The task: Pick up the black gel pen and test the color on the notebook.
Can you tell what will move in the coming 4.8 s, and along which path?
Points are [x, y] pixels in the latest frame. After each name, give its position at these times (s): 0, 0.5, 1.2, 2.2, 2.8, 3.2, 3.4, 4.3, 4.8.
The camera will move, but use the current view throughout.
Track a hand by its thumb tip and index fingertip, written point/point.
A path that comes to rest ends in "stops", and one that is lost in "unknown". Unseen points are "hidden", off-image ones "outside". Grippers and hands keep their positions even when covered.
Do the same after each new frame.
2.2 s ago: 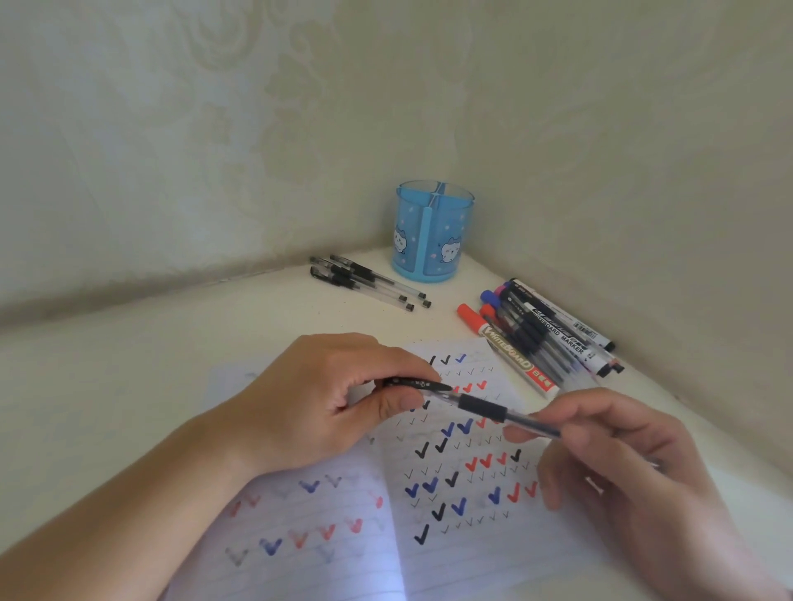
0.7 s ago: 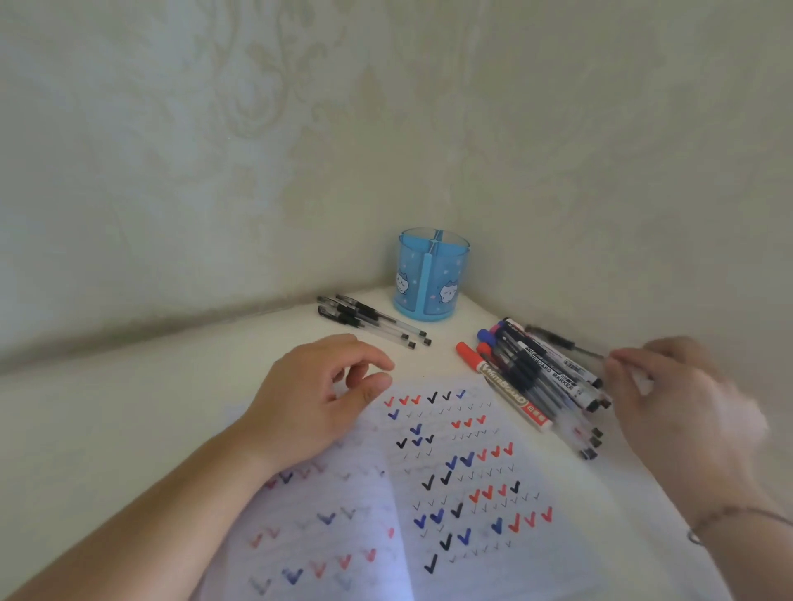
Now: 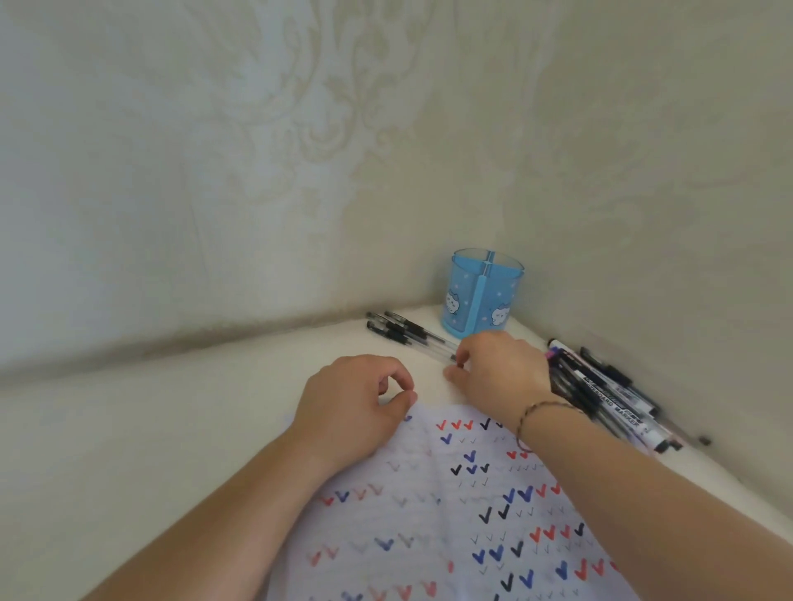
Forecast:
black gel pen: [415, 346] [465, 371] [547, 464] [702, 548] [723, 542] [663, 532] [627, 516] [593, 500] [587, 518]
left hand: [415, 385]/[412, 386] [432, 369]/[426, 362] [494, 446]/[490, 458] [464, 444]/[484, 419] [469, 449]/[485, 414] [470, 433]/[484, 422] [481, 445]/[495, 428] [503, 468]/[523, 443] [521, 480]/[543, 476]
right hand: [445, 362]/[461, 362] [519, 367]/[520, 382] [519, 458]/[530, 468] [597, 519]/[675, 571] [607, 503]/[682, 558] [682, 537]/[632, 498] [677, 555]/[648, 532] [640, 533]/[614, 509] [613, 531]/[606, 535]

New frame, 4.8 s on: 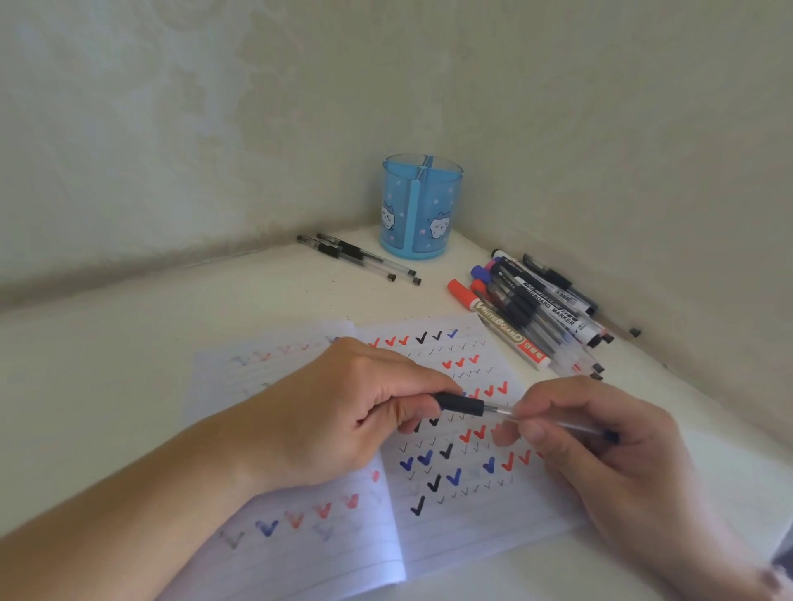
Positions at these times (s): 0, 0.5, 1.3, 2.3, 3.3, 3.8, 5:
black gel pen: [511, 414] [497, 384] [588, 302] hidden hidden hidden hidden
black gel pen: [372, 261] [372, 261] [372, 261] [428, 278] [614, 355] [641, 423] [561, 384]
left hand: [441, 384]/[469, 379] [447, 383]/[465, 331] [361, 317]/[360, 299] [384, 301]/[386, 311] [349, 309]/[384, 312] [370, 313]/[391, 313] [392, 338]/[392, 316]
right hand: [532, 422]/[524, 426] [535, 391]/[537, 379] [413, 263]/[422, 260] [493, 229]/[488, 244] [529, 344]/[498, 344] [519, 423]/[585, 457] [567, 361]/[555, 356]

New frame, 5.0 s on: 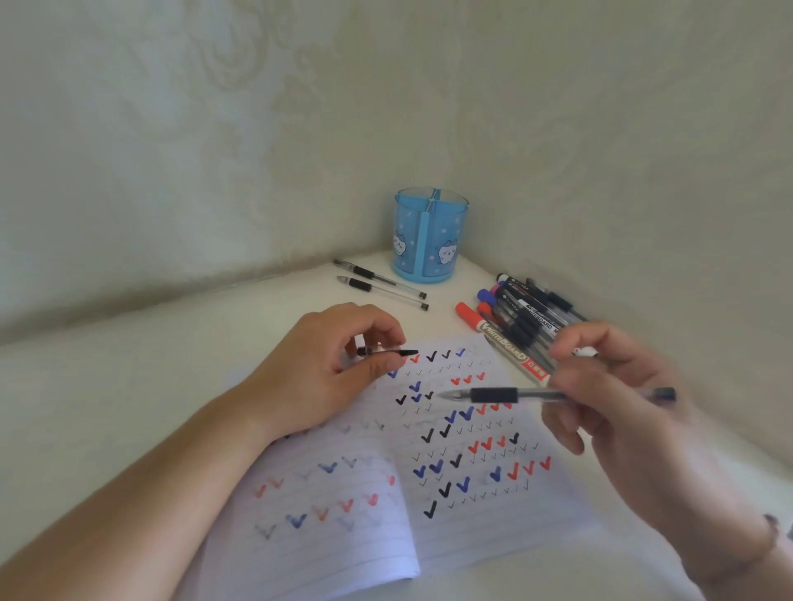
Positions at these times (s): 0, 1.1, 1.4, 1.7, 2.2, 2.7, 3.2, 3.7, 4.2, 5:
black gel pen: [558, 395] [462, 377] [461, 367] [568, 297] hidden hidden hidden hidden hidden hidden
black gel pen: [383, 292] [383, 292] [383, 292] [383, 292] [383, 292] [385, 287] [455, 325] [606, 440] [637, 430] [547, 421]
left hand: [406, 355]/[406, 335] [402, 374]/[427, 337] [418, 371]/[433, 319] [401, 340]/[398, 286] [377, 340]/[374, 338] [361, 336]/[360, 317] [407, 350]/[400, 356] [394, 380]/[393, 355] [390, 375]/[389, 353] [245, 327]/[250, 304]
right hand: [562, 375]/[550, 370] [470, 385]/[477, 380] [470, 373]/[470, 370] [579, 298]/[582, 311] [529, 284]/[533, 291] [410, 296]/[421, 298] [471, 295]/[478, 299] [542, 441]/[591, 464] [571, 425]/[628, 450] [522, 382]/[494, 371]

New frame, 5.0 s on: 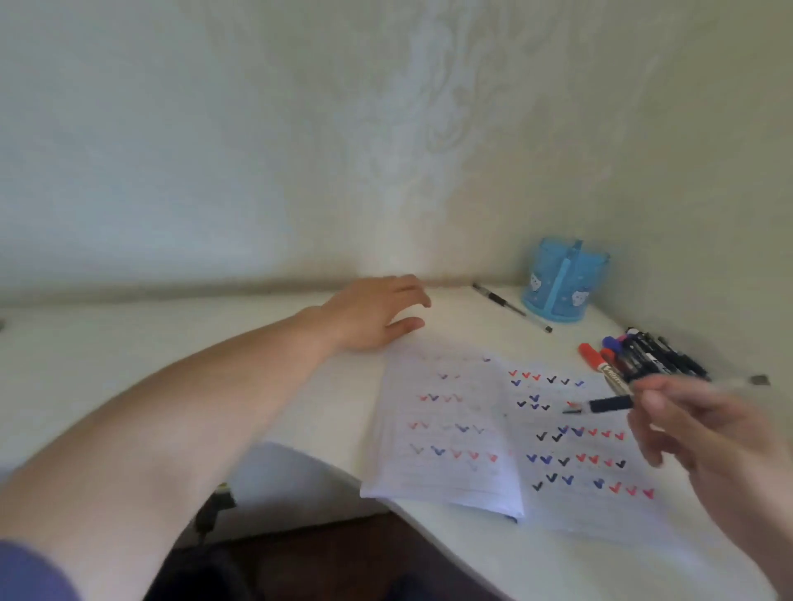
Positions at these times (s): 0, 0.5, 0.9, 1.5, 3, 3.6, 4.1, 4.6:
black gel pen: [667, 397] [136, 470] hidden hidden hidden hidden hidden hidden
black gel pen: [512, 307] [512, 307] [512, 307] [512, 307] [619, 391] [774, 486] [763, 506] [782, 495]
left hand: [422, 317]/[425, 303] [11, 492]/[22, 462] outside/[2, 466] [413, 308]/[418, 313] [580, 371]/[592, 377] [555, 363]/[583, 361] [559, 392]/[579, 391] [565, 389]/[583, 386]
right hand: [650, 396]/[624, 391] [154, 459]/[173, 473] [140, 505]/[143, 484] [534, 327]/[529, 321] [606, 348]/[610, 369] [644, 446]/[680, 459] [652, 469]/[698, 499] [647, 448]/[707, 482]

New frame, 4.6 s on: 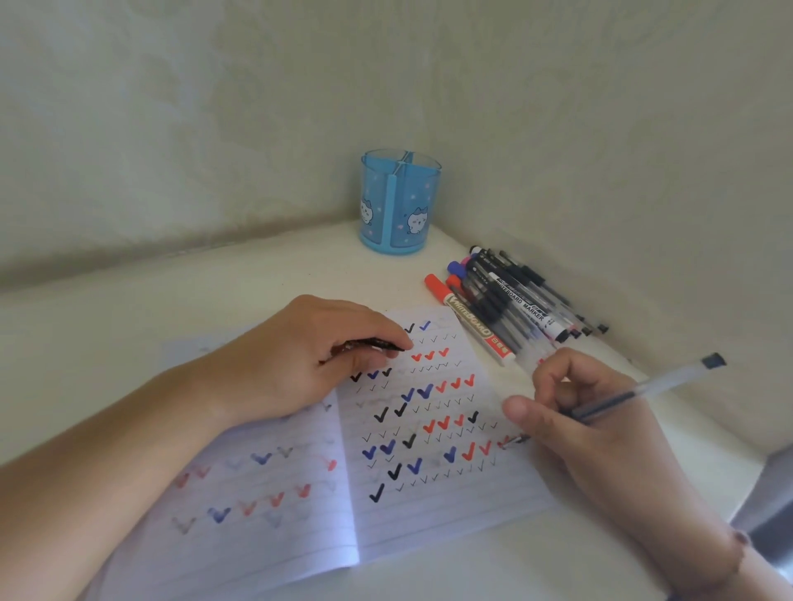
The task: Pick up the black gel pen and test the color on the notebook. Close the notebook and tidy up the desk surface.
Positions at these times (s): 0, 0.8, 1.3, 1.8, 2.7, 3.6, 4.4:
black gel pen: [612, 401] [497, 407] [454, 365] [471, 353] hidden hidden hidden
blue and white notebook: [344, 439] [344, 439] [344, 439] [344, 439] [340, 427] [309, 407] [74, 341]
blue pen holder: [398, 203] [398, 203] [398, 203] [398, 203] [398, 203] [398, 203] [381, 217]
left hand: [392, 351]/[413, 339] [427, 393]/[450, 373] [400, 359]/[423, 339] [419, 374]/[440, 311] [236, 307]/[230, 320] [321, 458]/[356, 380] [135, 335]/[169, 301]
right hand: [485, 406]/[549, 423] [519, 447]/[490, 407] [551, 405]/[519, 367] [518, 379]/[519, 373] [478, 384]/[478, 380] [427, 394]/[423, 382] [399, 201]/[401, 194]

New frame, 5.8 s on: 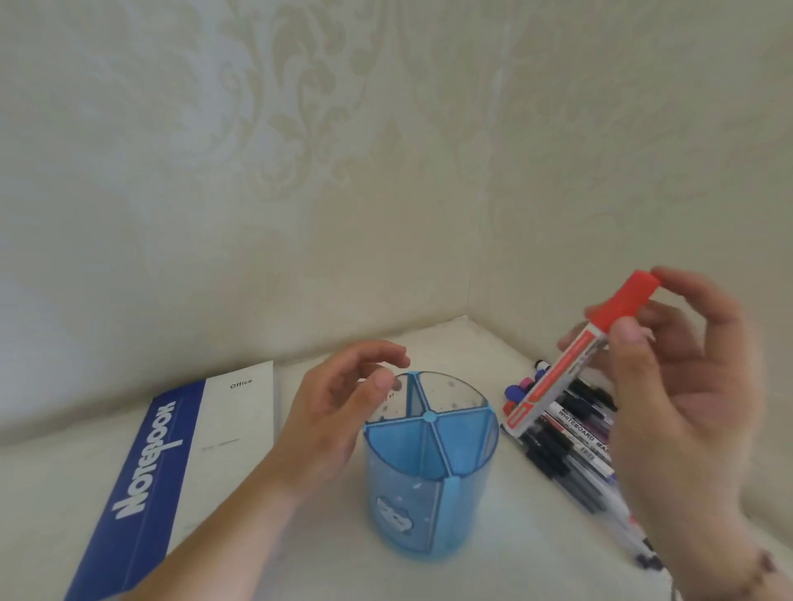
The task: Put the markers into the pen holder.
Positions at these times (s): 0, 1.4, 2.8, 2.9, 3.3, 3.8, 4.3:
red whiteboard marker: [580, 353] [455, 393] stops
slim red marker: hidden [524, 461] [418, 377] stops
red-capped white marker: hidden hidden hidden hidden [558, 415] [566, 400] [508, 355]
left hand: [391, 375]/[406, 359] [370, 365]/[402, 364] [369, 361]/[405, 358] [365, 357]/[407, 355] [353, 355]/[406, 352] [346, 354]/[400, 347] [369, 362]/[409, 354]
right hand: [619, 318]/[656, 279] [509, 428]/[501, 429] [616, 354]/[602, 341] [606, 395]/[581, 388] [554, 437]/[545, 425] [559, 396]/[551, 359] [513, 367]/[569, 311]

